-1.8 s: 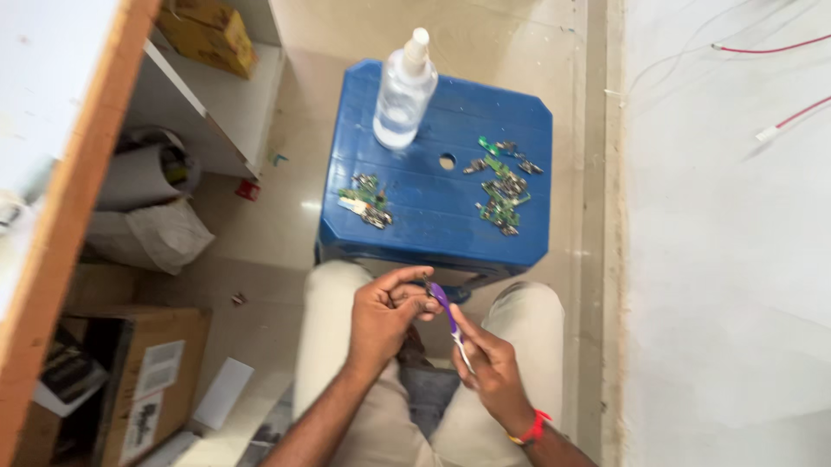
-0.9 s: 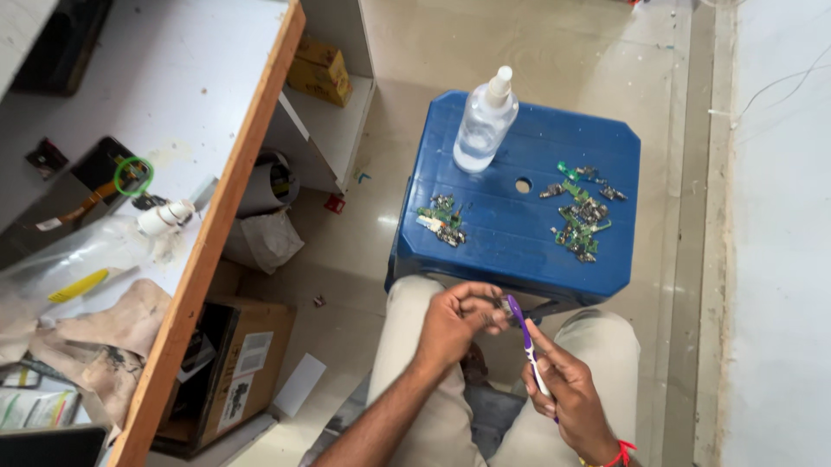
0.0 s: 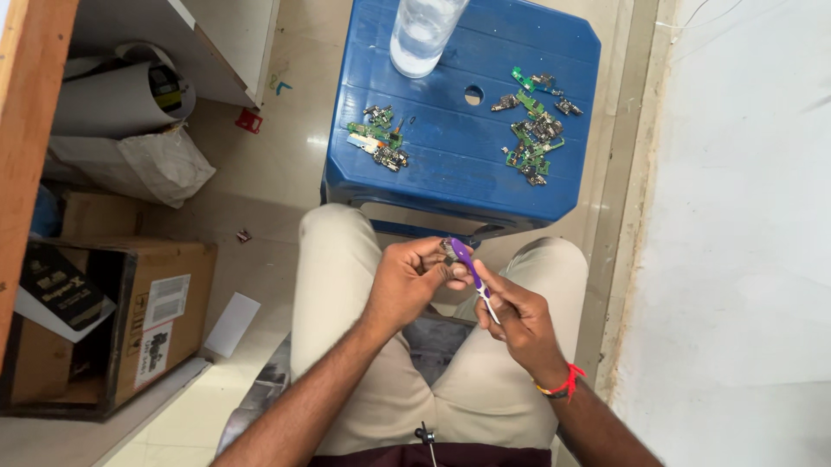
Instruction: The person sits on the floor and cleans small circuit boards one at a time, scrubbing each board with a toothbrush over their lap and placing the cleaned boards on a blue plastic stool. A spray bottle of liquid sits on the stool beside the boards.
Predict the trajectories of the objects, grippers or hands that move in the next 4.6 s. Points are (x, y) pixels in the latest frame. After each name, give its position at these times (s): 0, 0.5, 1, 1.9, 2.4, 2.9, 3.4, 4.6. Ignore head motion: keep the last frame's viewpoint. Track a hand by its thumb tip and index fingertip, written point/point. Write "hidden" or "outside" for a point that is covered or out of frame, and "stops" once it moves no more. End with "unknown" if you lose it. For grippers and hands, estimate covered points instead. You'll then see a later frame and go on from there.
purple and white toothbrush: (479, 283) (486, 278) (486, 277) (494, 270) (483, 278) (477, 277) (468, 281) (450, 296)
small dark circuit board: (449, 252) (460, 249) (460, 249) (443, 232) (453, 247) (447, 247) (443, 247) (428, 256)
left hand: (453, 258)/(464, 248) (457, 259)/(473, 244) (458, 260)/(473, 256) (440, 236)/(452, 229) (444, 246)/(456, 234) (440, 240)/(450, 224) (434, 239)/(446, 225) (427, 249)/(447, 240)
right hand: (492, 296)/(478, 264) (498, 294)/(485, 260) (499, 292)/(486, 259) (509, 286)/(497, 252) (499, 296)/(487, 261) (492, 294)/(480, 259) (483, 298)/(471, 260) (462, 320)/(452, 278)

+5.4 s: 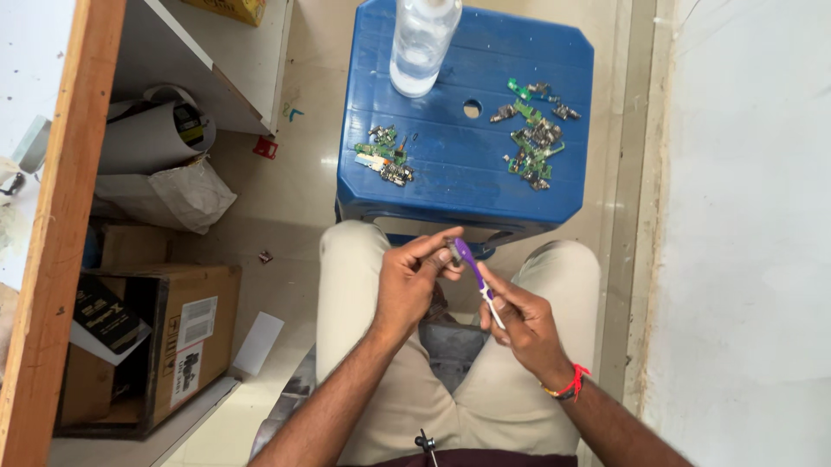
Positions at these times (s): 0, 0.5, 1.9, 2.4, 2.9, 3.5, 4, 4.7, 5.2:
purple and white toothbrush: (482, 284) (502, 270) (487, 279) (489, 276) (485, 281) (485, 285) (492, 279) (492, 279) (501, 276)
left hand: (449, 252)/(459, 230) (442, 243)/(443, 218) (456, 256)/(461, 235) (447, 248)/(453, 229) (448, 252)/(452, 237) (444, 253)/(447, 240) (447, 254)/(452, 242) (453, 255)/(456, 229) (455, 257)/(460, 232)
right hand: (496, 300)/(483, 267) (518, 288)/(507, 255) (505, 293)/(491, 261) (502, 295)/(491, 261) (500, 297)/(485, 266) (499, 297)/(483, 266) (504, 295)/(490, 264) (505, 295)/(492, 263) (511, 295)/(499, 261)

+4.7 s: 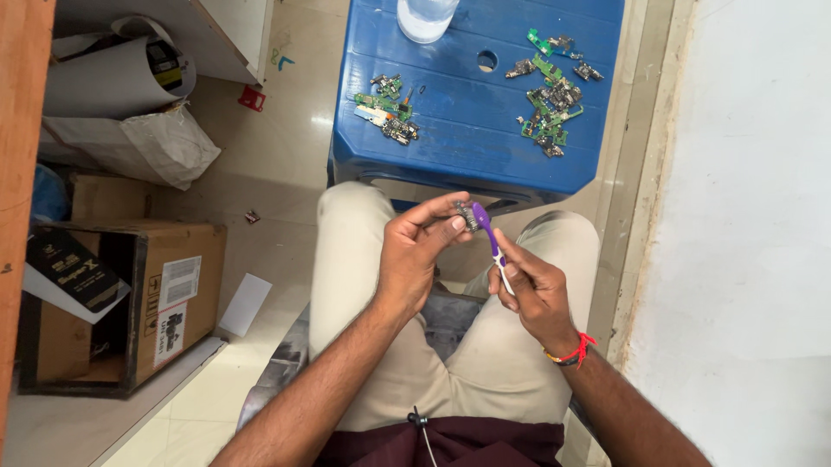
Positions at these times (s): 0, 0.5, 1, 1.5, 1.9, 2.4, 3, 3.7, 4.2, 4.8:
purple and white toothbrush: (496, 249) (506, 247) (500, 259) (475, 254) (480, 247) (481, 245) (486, 253) (480, 248) (491, 247) (502, 243)
small dark circuit board: (464, 215) (472, 215) (477, 229) (457, 229) (455, 219) (459, 222) (470, 236) (459, 222) (469, 225) (463, 216)
left hand: (458, 223)/(462, 195) (460, 225)/(467, 199) (469, 240)/(477, 209) (459, 243)/(461, 216) (454, 231)/(463, 211) (462, 233)/(472, 214) (459, 238)/(473, 222) (455, 231)/(462, 210) (463, 237)/(469, 215) (463, 229)/(463, 204)
right hand: (509, 266)/(497, 232) (515, 267)/(505, 231) (514, 275)/(498, 238) (491, 262)/(476, 291) (496, 259)/(483, 285) (495, 255)/(478, 277) (497, 252)/(477, 276) (495, 254)/(474, 280) (504, 255)/(485, 277) (513, 251)/(491, 273)

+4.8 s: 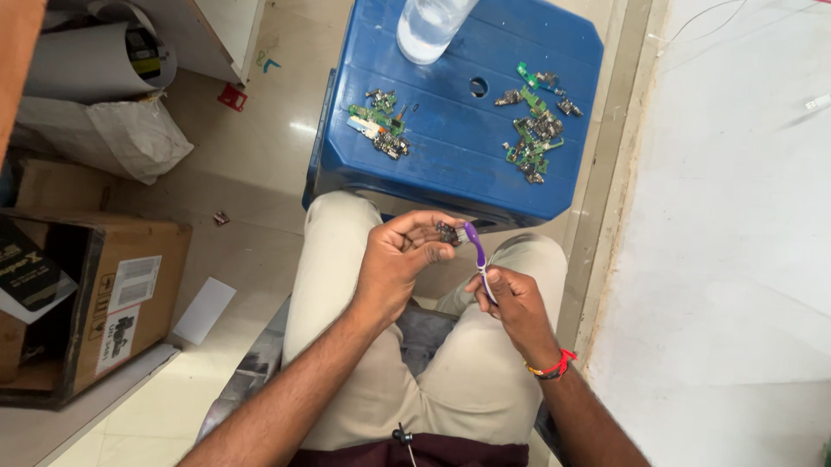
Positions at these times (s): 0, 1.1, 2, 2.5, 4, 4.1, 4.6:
small dark circuit board: (448, 233) (440, 226) (432, 225) (435, 235) (450, 233) (449, 233) (442, 230)
left hand: (448, 245)/(449, 221) (443, 241)/(442, 218) (433, 228)/(440, 221) (436, 230)/(446, 227) (443, 237)/(448, 209) stops
right hand: (493, 270)/(469, 291) (488, 275)/(468, 294) (498, 273)/(479, 296) (489, 277)/(481, 306) (490, 273)/(476, 303) (490, 275)/(477, 305) (485, 277)/(468, 300)

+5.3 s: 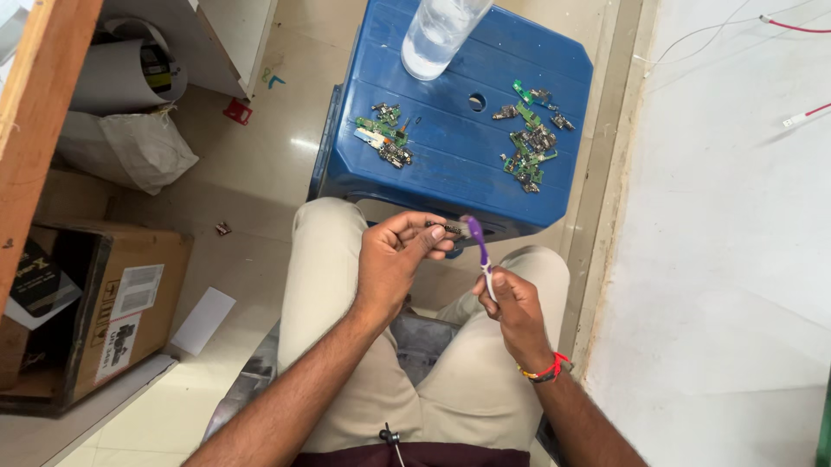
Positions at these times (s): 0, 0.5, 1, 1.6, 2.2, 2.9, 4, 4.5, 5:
purple and white toothbrush: (484, 258) (477, 260) (469, 268) (473, 268) (472, 270) (474, 268) (476, 269) (471, 269) (469, 269)
left hand: (438, 229)/(445, 221) (451, 245)/(454, 227) (437, 240)/(433, 203) (444, 243)/(450, 221) (445, 247)/(448, 226) (449, 249)/(453, 229) (457, 259)/(462, 247) (449, 250)/(455, 229) (449, 251)/(452, 235)
right hand: (498, 274)/(476, 294) (492, 277)/(471, 298) (484, 284)/(467, 309) stops

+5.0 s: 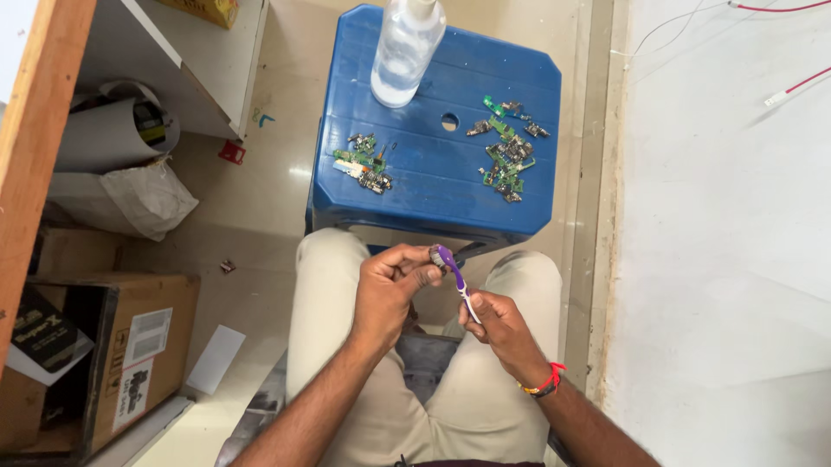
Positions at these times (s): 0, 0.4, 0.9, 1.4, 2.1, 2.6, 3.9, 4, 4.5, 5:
purple and white toothbrush: (461, 284) (456, 283) (451, 283) (459, 282) (449, 275) (462, 269) (455, 287) (454, 286) (458, 270) (455, 267)
small dark circuit board: (436, 257) (432, 255) (426, 251) (437, 259) (421, 249) (417, 248) (432, 261) (422, 256) stops
left hand: (436, 269)/(437, 253) (433, 269)/(433, 257) (430, 265)/(427, 255) (443, 272)/(443, 256) (427, 260)/(421, 261) (421, 254)/(413, 249) (430, 275)/(429, 239) (429, 272)/(421, 235) (424, 258)/(429, 233) (421, 262)/(413, 216)
right hand: (477, 295)/(464, 324) (473, 295)/(461, 325) (469, 294)/(458, 323) (475, 294)/(461, 321) (473, 291)/(464, 318) (492, 286)/(488, 314) (471, 300)/(458, 328) (475, 298)/(464, 324) (480, 284)/(476, 305) (475, 285)/(478, 303)

